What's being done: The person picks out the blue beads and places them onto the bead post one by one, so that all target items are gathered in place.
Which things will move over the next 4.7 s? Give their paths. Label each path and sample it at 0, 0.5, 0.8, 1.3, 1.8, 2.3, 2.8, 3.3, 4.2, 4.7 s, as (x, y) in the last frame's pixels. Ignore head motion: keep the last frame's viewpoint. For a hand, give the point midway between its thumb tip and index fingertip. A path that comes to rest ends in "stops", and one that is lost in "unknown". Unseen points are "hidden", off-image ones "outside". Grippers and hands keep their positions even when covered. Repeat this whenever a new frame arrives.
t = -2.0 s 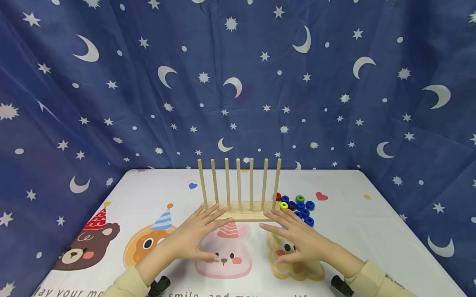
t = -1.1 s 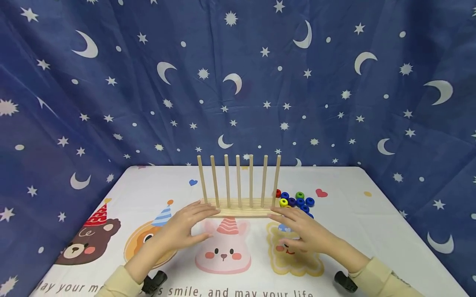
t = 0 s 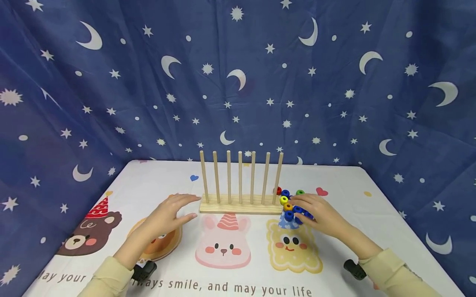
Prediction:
left hand: (197, 206) (195, 206) (198, 203) (200, 197) (205, 202) stops
right hand: (292, 210) (302, 202) (308, 195) (305, 192) (309, 194) (310, 199) (311, 202) (309, 202) (310, 202) (306, 196)

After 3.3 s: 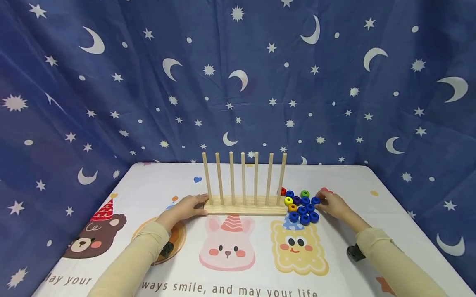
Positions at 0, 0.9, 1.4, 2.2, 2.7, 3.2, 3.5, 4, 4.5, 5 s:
blue bead: (315, 200) (316, 199) (312, 194) (295, 193) (276, 190) (260, 186) (251, 183) (239, 165) (227, 151) (222, 147)
right hand: (315, 203) (315, 202) (311, 196) (292, 194) (275, 192) (259, 185) (251, 182) (239, 167) (227, 152) (220, 148)

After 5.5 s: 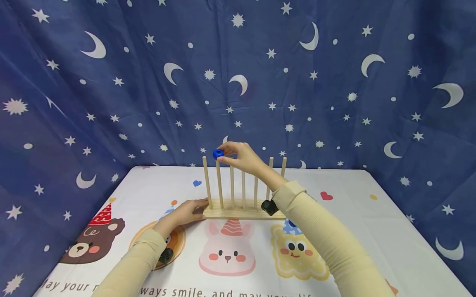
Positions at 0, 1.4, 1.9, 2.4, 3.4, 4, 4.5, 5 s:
blue bead: (218, 153) (222, 206) stops
right hand: (217, 155) (234, 154) (247, 159) (264, 168) (303, 187) (312, 202) (318, 211) (316, 220)

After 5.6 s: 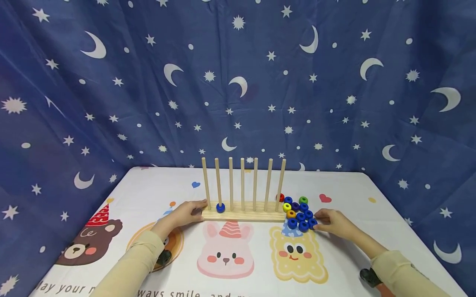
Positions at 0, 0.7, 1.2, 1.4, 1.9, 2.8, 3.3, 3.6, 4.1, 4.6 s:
blue bead: (312, 224) (314, 223) (316, 219) (316, 218) (311, 216) (297, 214) (290, 212) (286, 212) (274, 215) (260, 214)
right hand: (313, 224) (311, 225) (316, 223) (316, 220) (311, 219) (294, 214) (288, 211) (284, 213) (272, 214) (259, 213)

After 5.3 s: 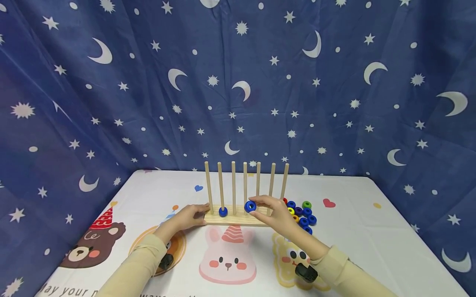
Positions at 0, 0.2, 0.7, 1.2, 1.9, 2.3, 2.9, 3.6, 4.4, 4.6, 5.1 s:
blue bead: (250, 206) (247, 204) (238, 194) (229, 175) (219, 160) (220, 175) (223, 207) stops
right hand: (249, 207) (245, 204) (237, 194) (227, 175) (217, 160) (217, 160) (217, 161) (218, 161) (226, 162) (232, 165) (244, 172)

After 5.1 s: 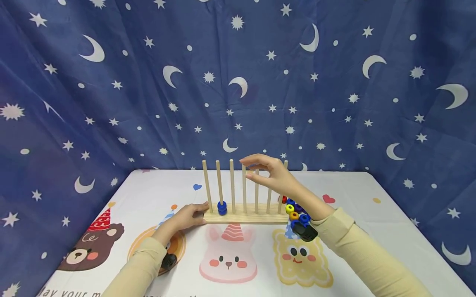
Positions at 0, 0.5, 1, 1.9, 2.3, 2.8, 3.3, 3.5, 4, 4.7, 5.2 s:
right hand: (243, 170) (263, 175) (283, 181) (305, 199) (312, 204) (313, 207) (312, 217) stops

